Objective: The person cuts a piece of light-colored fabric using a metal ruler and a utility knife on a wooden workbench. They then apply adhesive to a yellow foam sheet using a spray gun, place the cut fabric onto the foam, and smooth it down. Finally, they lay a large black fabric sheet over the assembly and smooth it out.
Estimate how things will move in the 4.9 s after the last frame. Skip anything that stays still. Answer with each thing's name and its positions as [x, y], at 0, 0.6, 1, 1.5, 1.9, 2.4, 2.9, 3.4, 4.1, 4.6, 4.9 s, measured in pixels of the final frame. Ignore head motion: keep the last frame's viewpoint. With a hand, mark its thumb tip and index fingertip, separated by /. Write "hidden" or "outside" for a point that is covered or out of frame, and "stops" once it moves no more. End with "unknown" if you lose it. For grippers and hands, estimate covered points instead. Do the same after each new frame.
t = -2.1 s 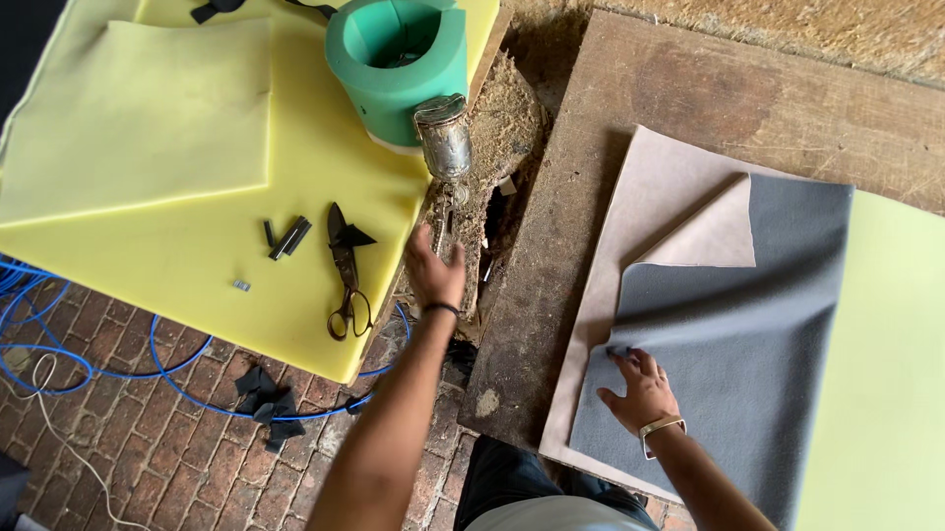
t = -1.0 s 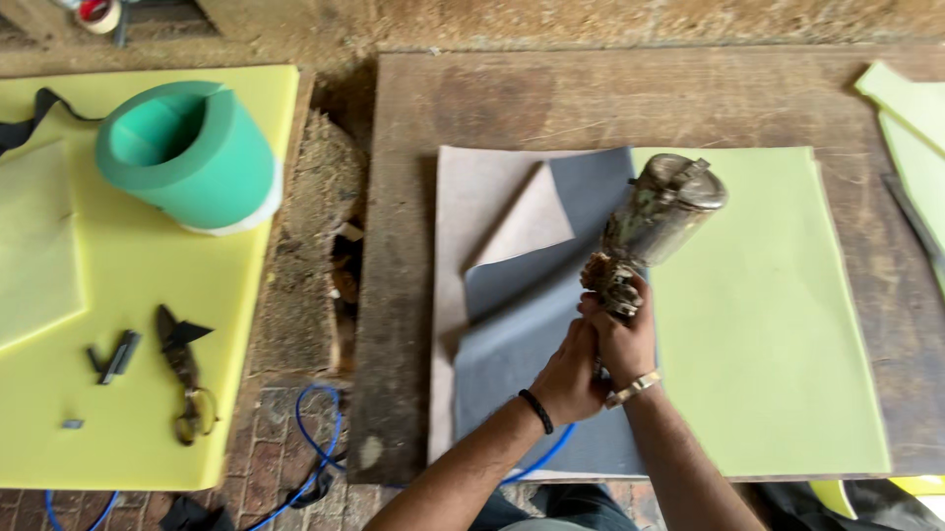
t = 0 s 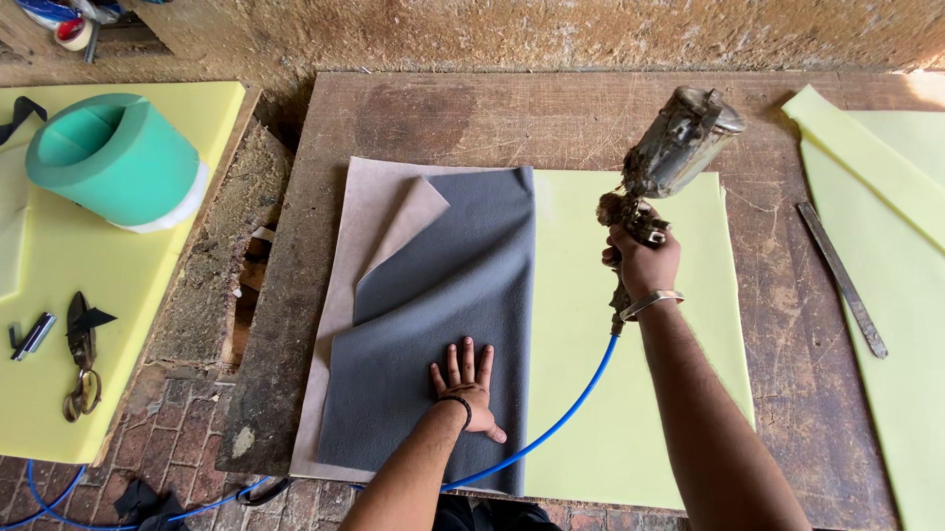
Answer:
metal spray gun: [651, 183] [805, 211] [858, 274] [854, 456] outside outside [677, 386] [704, 466] [816, 436] [816, 444] [868, 470]
blue air hose: [549, 432] [639, 448] [710, 520] outside outside outside outside outside outside outside outside
left hand: [502, 442]/[487, 344] [500, 447]/[482, 351] [498, 448]/[482, 351] [497, 447]/[483, 353] [488, 469]/[489, 380] [496, 474]/[495, 391] stops
right hand: [616, 228]/[627, 217] [748, 243]/[756, 238] [796, 303]/[802, 302] [800, 484]/[815, 468] outside outside [627, 427]/[660, 394] [662, 509]/[676, 489] [736, 466]/[771, 446] [744, 474]/[788, 449] [788, 491]/[829, 470]

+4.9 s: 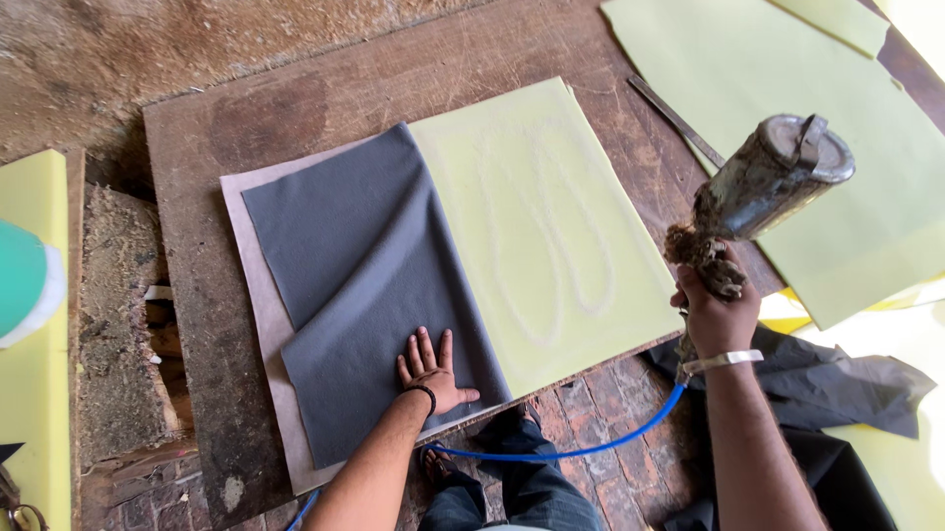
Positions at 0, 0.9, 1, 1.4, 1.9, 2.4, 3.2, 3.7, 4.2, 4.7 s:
metal spray gun: [723, 224] [632, 262] [630, 236] [675, 167] [702, 285] [693, 218] [280, 243] [44, 318] [65, 321] [56, 346]
grey and pale pink fabric sheet: [363, 298] [363, 298] [363, 298] [363, 298] [363, 298] [363, 298] [363, 298] [363, 298] [363, 298] [361, 268]
blue air hose: [576, 453] [554, 520] [558, 493] [566, 416] [599, 501] [584, 447] [164, 527] [142, 471] [138, 479] [138, 479]
right hand: [683, 268]/[703, 240] [615, 311]/[628, 277] [611, 290]/[623, 255] [640, 224]/[663, 190] [682, 336]/[695, 302] [658, 266]/[662, 245] [306, 328]/[323, 252] [255, 376]/[252, 359] [269, 375]/[268, 360] [332, 385]/[339, 342]

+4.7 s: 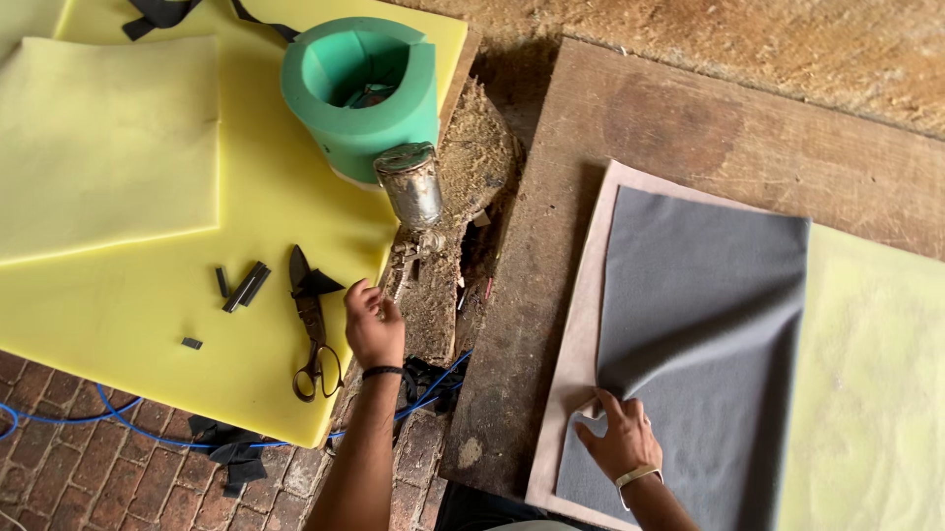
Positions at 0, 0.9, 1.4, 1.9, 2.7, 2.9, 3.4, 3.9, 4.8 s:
grey and pale pink fabric sheet: [687, 354] [701, 384] [756, 451] [672, 418] [715, 403] [733, 399] [720, 393] [811, 401] [737, 349]
left hand: [390, 300]/[367, 282] [621, 467]/[632, 446] [718, 513]/[726, 463] outside/[820, 505] outside outside/[825, 513] [743, 422]/[706, 394] outside outside/[941, 328]
right hand: [578, 427]/[601, 390] outside/[774, 513] outside outside outside outside outside/[798, 518] [742, 443]/[740, 402] [853, 349]/[868, 323]

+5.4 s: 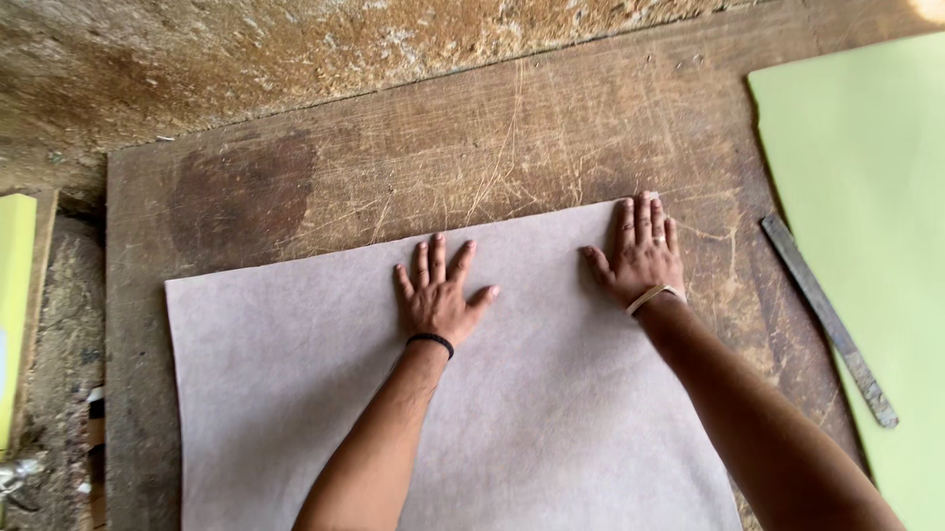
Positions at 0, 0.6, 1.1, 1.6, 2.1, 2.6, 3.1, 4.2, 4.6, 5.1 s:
grey and pale pink fabric sheet: [443, 391] [443, 391] [443, 391] [443, 391] [443, 391] [443, 391] [458, 374] outside outside hidden
yellow rectangular foam sheet: hidden hidden hidden hidden hidden hidden [336, 240] [402, 398] [434, 414] [445, 399]
left hand: [495, 290]/[467, 241] [496, 295]/[468, 243] [528, 520]/[515, 455] outside [457, 489]/[443, 429] [433, 289]/[432, 251] [332, 276]/[313, 231] outside outside [302, 521]/[270, 502]
right hand: [579, 254]/[620, 201] [636, 484]/[704, 449] outside outside/[660, 518] [460, 475]/[476, 417] [440, 275]/[453, 232] [460, 257]/[467, 205] outside outside [533, 522]/[531, 500]

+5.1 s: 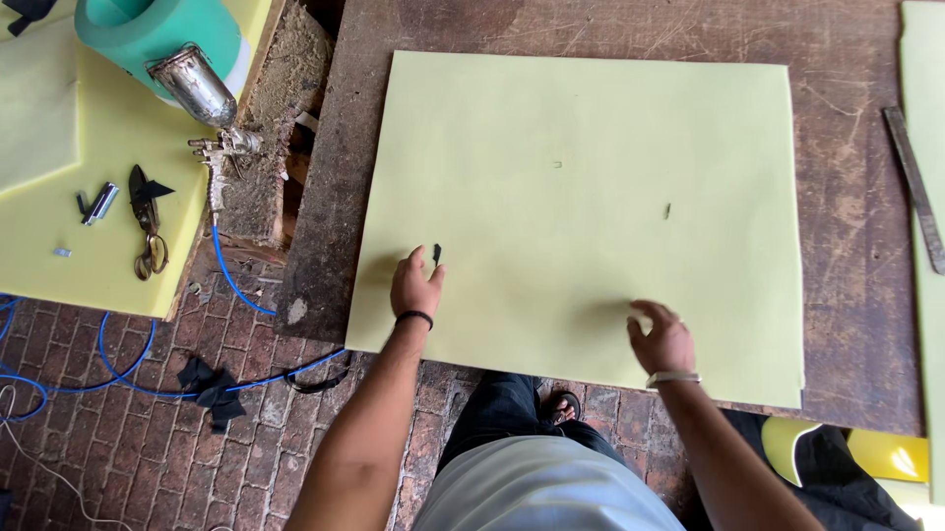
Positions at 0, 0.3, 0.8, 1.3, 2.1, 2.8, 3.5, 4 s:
metal spray gun: [216, 124] [216, 124] [216, 124] [216, 124] [216, 124] [216, 124] [244, 118] [307, 159]
blue air hose: [233, 286] [233, 286] [233, 286] [233, 286] [233, 286] [233, 286] [233, 286] [199, 292]
left hand: [446, 266]/[424, 246] [446, 256]/[439, 257] [556, 188]/[559, 169] [551, 234]/[548, 235] [370, 372]/[370, 368] [246, 288]/[242, 291] [280, 179]/[270, 176] [338, 258]/[314, 215]
right hand: [631, 315]/[632, 301] [669, 232]/[684, 224] [674, 223]/[676, 229] [615, 291]/[614, 295] [416, 369]/[422, 369] [299, 273]/[315, 284] [360, 275]/[363, 282] [308, 214]/[348, 174]

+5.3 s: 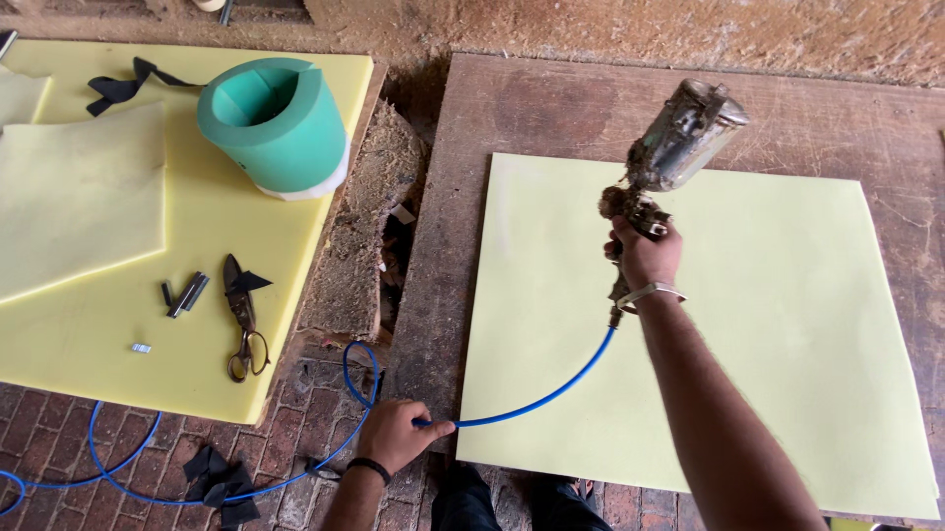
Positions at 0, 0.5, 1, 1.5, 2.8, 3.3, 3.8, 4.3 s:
metal spray gun: [653, 180] [848, 210] outside outside outside [596, 490] [609, 363] [645, 455]
blue air hose: [517, 412] [607, 425] [684, 429] [688, 473] outside outside outside outside
left hand: [453, 426]/[421, 429] [562, 431]/[522, 429] [627, 436]/[619, 423] [642, 472]/[643, 457] outside outside/[412, 525] [409, 522]/[402, 501] outside/[458, 519]
right hand: [620, 217]/[626, 216] [787, 241]/[793, 239] outside outside outside [580, 527]/[587, 509] [584, 406]/[611, 372] [631, 499]/[641, 474]

